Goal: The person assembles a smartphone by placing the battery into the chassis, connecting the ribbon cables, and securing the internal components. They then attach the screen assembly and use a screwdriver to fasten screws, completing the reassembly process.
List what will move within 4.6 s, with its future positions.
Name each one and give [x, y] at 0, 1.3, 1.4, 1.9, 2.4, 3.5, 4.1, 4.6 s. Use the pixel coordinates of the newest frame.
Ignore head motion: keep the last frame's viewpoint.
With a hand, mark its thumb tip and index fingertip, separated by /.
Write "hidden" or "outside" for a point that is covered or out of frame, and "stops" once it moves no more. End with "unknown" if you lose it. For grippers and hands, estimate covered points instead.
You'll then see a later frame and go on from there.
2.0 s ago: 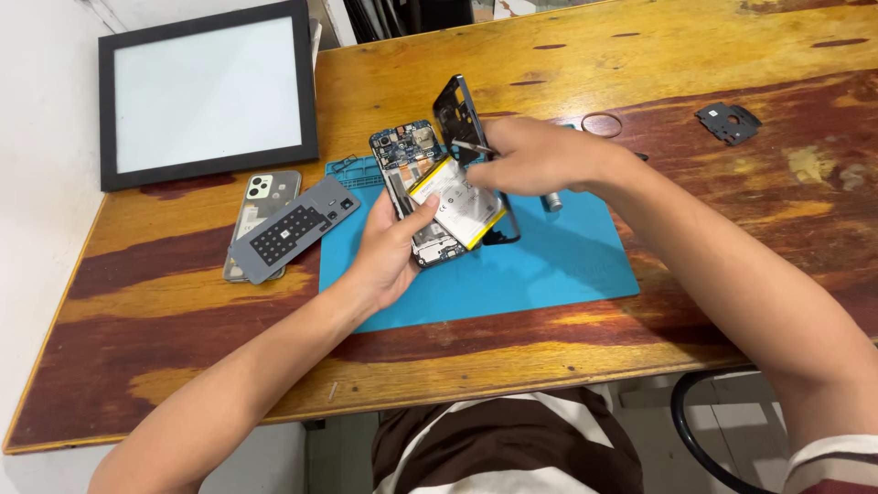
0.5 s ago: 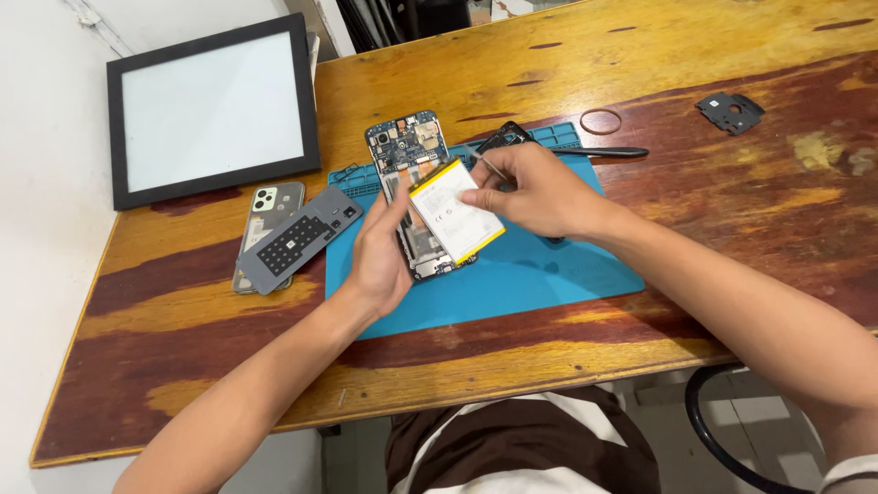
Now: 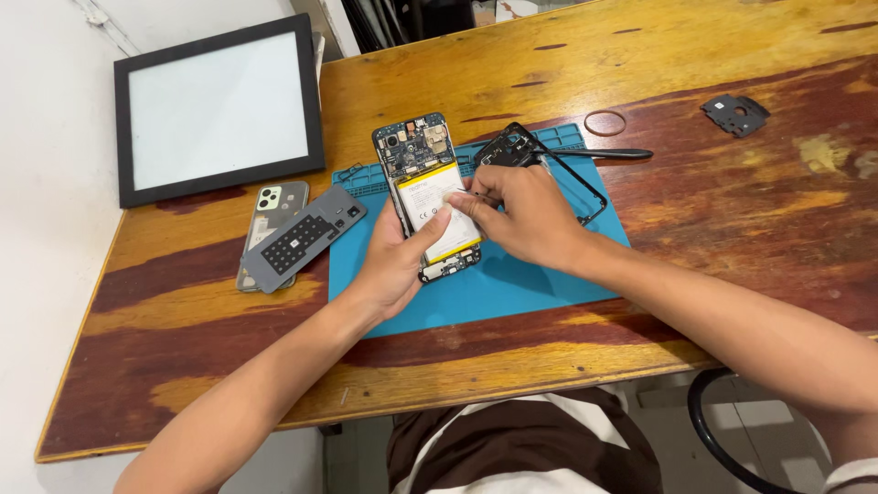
open smartphone chassis with circuit board: [427, 195] [433, 209] [435, 214] [435, 217] [435, 216] [444, 212] stops
white battery with yellow edges: [439, 213] [441, 236] [440, 240] [440, 242] [440, 242] [446, 235] stops
black tweezers with metal tips: [483, 196] [488, 171] [489, 175] [490, 181] [492, 183] [502, 169] [501, 192] hidden
left hand: [443, 213]/[441, 185] [443, 204]/[451, 188] [447, 210]/[448, 192] [449, 209]/[449, 196] [450, 208]/[450, 197] [463, 242]/[448, 183] [461, 245]/[451, 186] [455, 244]/[431, 195]
right hand: [453, 199]/[477, 209] [457, 205]/[470, 194] [460, 208]/[477, 200] [459, 198]/[467, 200] [464, 198]/[474, 204] [466, 186]/[493, 196] [459, 212]/[468, 197] [472, 185]/[496, 193]

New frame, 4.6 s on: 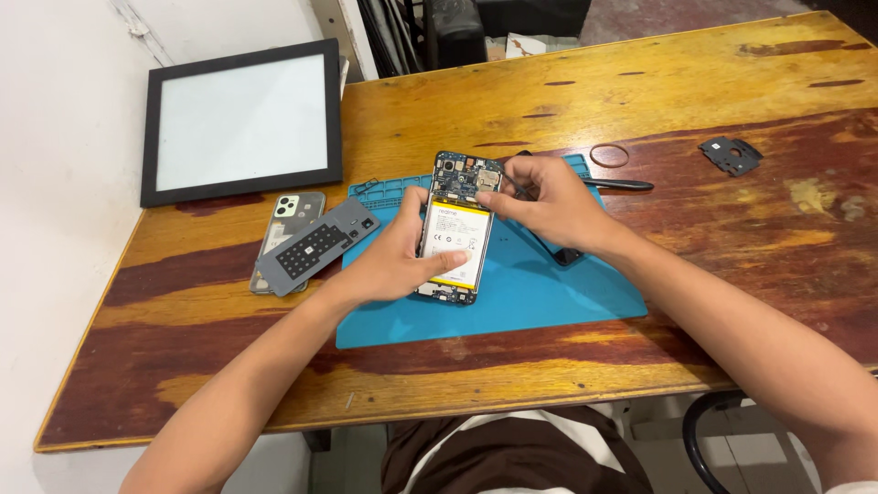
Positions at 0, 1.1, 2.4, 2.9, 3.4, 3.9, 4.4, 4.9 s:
open smartphone chassis with circuit board: [460, 226] [458, 238] [474, 246] [466, 223] [453, 259] [451, 278] [450, 287] [449, 292]
white battery with yellow edges: [456, 246] [456, 257] [468, 265] [451, 237] [436, 263] [433, 282] [432, 290] [431, 295]
black tweezers with metal tips: hidden hidden hidden hidden hidden [530, 177] [523, 217] [565, 150]
left hand: [463, 254]/[443, 207] [471, 268]/[451, 214] [479, 276]/[460, 228] [456, 245]/[449, 176] [437, 266]/[466, 221] [433, 289]/[471, 246] [431, 299]/[468, 254] [429, 305]/[459, 261]
right hand: [483, 200]/[505, 209] [477, 210]/[487, 207] [472, 213]/[478, 208] [501, 161]/[507, 217] [520, 149]/[552, 194] [523, 190]/[528, 182] [517, 233]/[513, 220] [567, 159]/[568, 147]

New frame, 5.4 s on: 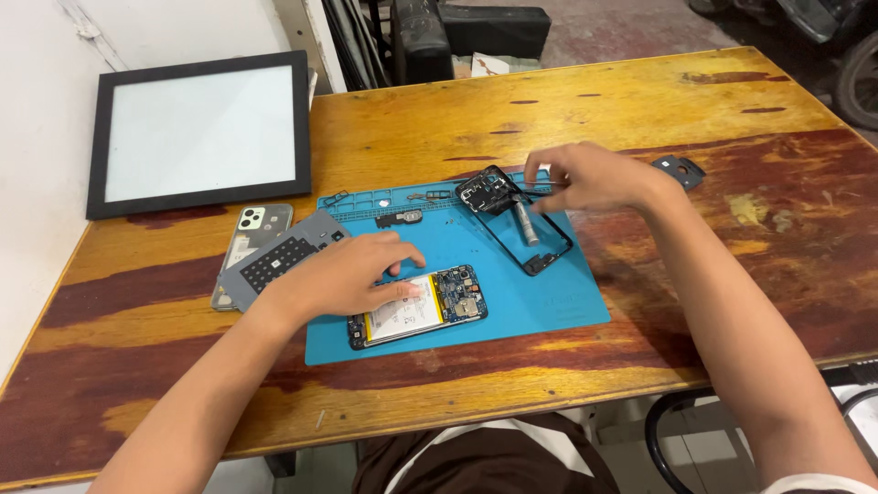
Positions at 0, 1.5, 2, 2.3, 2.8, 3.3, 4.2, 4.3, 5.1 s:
black tweezers with metal tips: [543, 191] [544, 172] [523, 217] [530, 232] [521, 235] [522, 231] [528, 226] stops
grey precision screwdriver: [523, 218] [540, 156] [498, 200] [496, 204] [491, 206] [491, 203] [490, 199] [490, 204] [488, 209]
left hand: [416, 297]/[420, 268] [457, 218]/[455, 229] [444, 197]/[442, 218] [445, 195]/[438, 221] [444, 193]/[441, 223] [445, 197]/[446, 223] [459, 229]/[466, 240] [456, 229]/[471, 227] [455, 317]/[465, 273]
right hand: [537, 213]/[535, 187] [521, 173]/[536, 164] [493, 213]/[498, 187] [489, 215]/[496, 193] [484, 219]/[491, 196] [483, 216]/[492, 191] [490, 206]/[509, 162] [488, 208]/[506, 163] [487, 212]/[499, 166]

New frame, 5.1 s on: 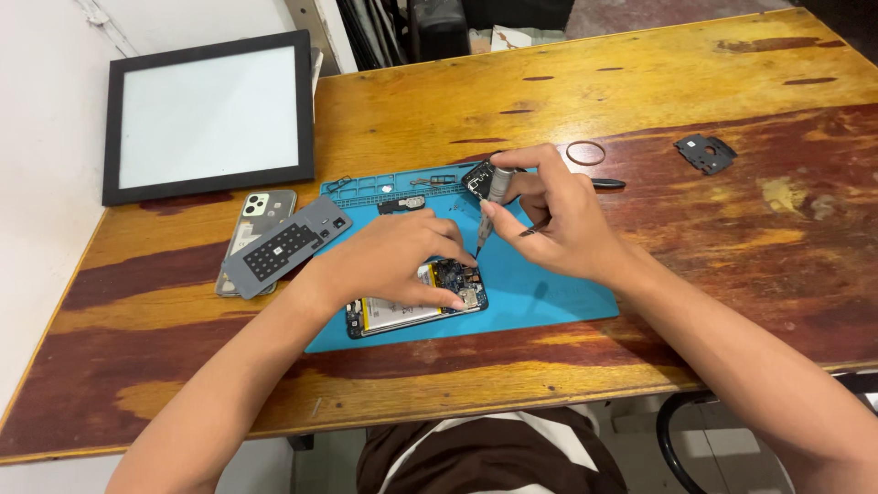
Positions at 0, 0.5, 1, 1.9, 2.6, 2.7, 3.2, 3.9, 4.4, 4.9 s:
black tweezers with metal tips: [535, 228] [538, 229] [544, 229] [521, 242] [538, 225] [537, 227] [533, 240] [532, 242] [533, 243] [539, 238]
grey precision screwdriver: [491, 206] [494, 207] [499, 205] [483, 221] [481, 227] stops
left hand: [456, 316]/[469, 270] [453, 345]/[471, 272] [450, 337]/[461, 272] [453, 336]/[451, 283] stops
right hand: [490, 209]/[503, 161] [492, 209]/[505, 159] [496, 209]/[513, 159] [481, 230]/[485, 183] [493, 215]/[490, 205] [492, 229]/[482, 201] [484, 238]/[479, 199] [482, 246]/[473, 191] stops

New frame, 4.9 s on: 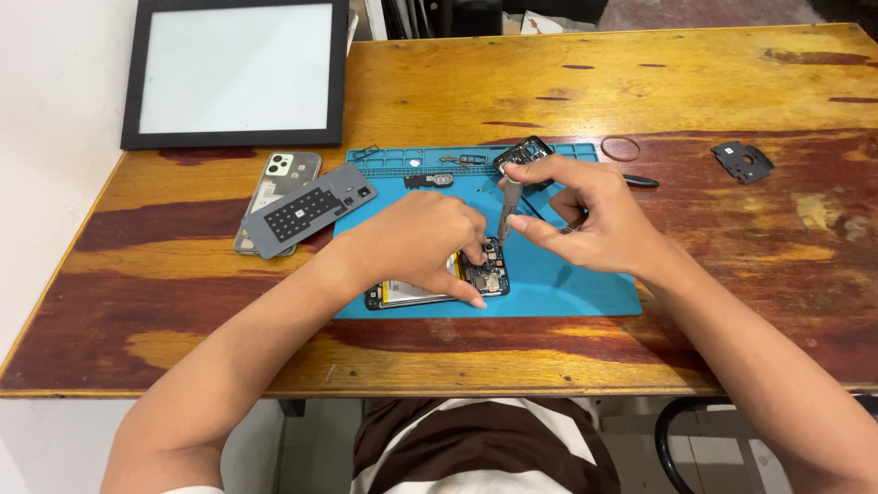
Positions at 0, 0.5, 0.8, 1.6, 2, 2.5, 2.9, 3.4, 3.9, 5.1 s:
open smartphone chassis with circuit board: [443, 276] [442, 276] [442, 275] [442, 276] [443, 276] [444, 275] [443, 273] [446, 264] [437, 239] [442, 261]
white battery with yellow edges: [413, 290] [412, 290] [412, 290] [412, 290] [411, 291] [411, 290] [409, 289] [416, 276] hidden [427, 267]
black tweezers with metal tips: [573, 225] [571, 224] [574, 223] [562, 224] [560, 225] [562, 224] [588, 196] [614, 183] [610, 183] [592, 192]
grey precision screwdriver: [509, 206] [508, 206] [510, 207] [509, 205] [510, 206] [509, 207] [535, 175] [564, 153] [559, 153] [546, 166]
left hand: [473, 314]/[472, 265] [474, 313]/[473, 265] [473, 313]/[474, 264] [471, 314]/[470, 264] [472, 317]/[471, 264] [470, 315]/[471, 262] [472, 299]/[481, 254] [470, 283]/[489, 250] [467, 235]/[485, 220] [470, 286]/[480, 251]
right hand: [517, 227]/[508, 174] [516, 227]/[505, 173] [515, 223]/[507, 176] [508, 225]/[505, 173] [509, 220]/[504, 177] [511, 219]/[509, 179] [542, 171]/[556, 136] [568, 145]/[590, 105] [562, 142]/[589, 102] [548, 160]/[569, 119]

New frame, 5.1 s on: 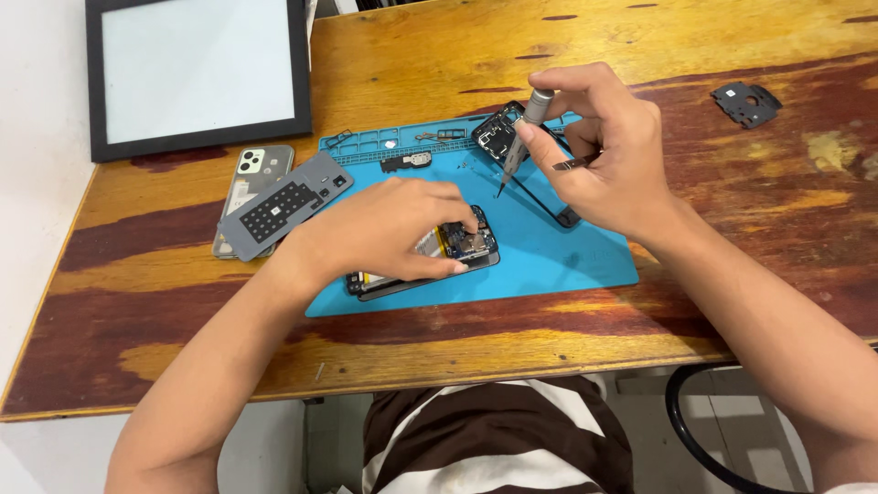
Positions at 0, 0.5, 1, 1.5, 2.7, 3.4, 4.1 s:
white battery with yellow edges: [412, 257] [412, 261] [408, 266] [402, 277] [401, 278] [402, 276] [407, 268]
black tweezers with metal tips: [575, 162] [568, 167] [565, 169] [568, 168] [549, 178] [545, 172] [570, 167]
grey precision screwdriver: [523, 139] [519, 143] [518, 142] [519, 142] [509, 157] [508, 155] [508, 148]
left hand: [457, 273]/[466, 235] [451, 282]/[472, 241] [439, 282]/[470, 237] [444, 295]/[455, 215] [445, 295]/[470, 210] [447, 295]/[462, 218] [480, 215]/[468, 204]
right hand: [525, 131]/[542, 83] [521, 137]/[536, 86] [520, 140]/[536, 89] [521, 137]/[537, 89] [509, 156]/[515, 109] [506, 154]/[516, 110] [516, 144]/[533, 96]

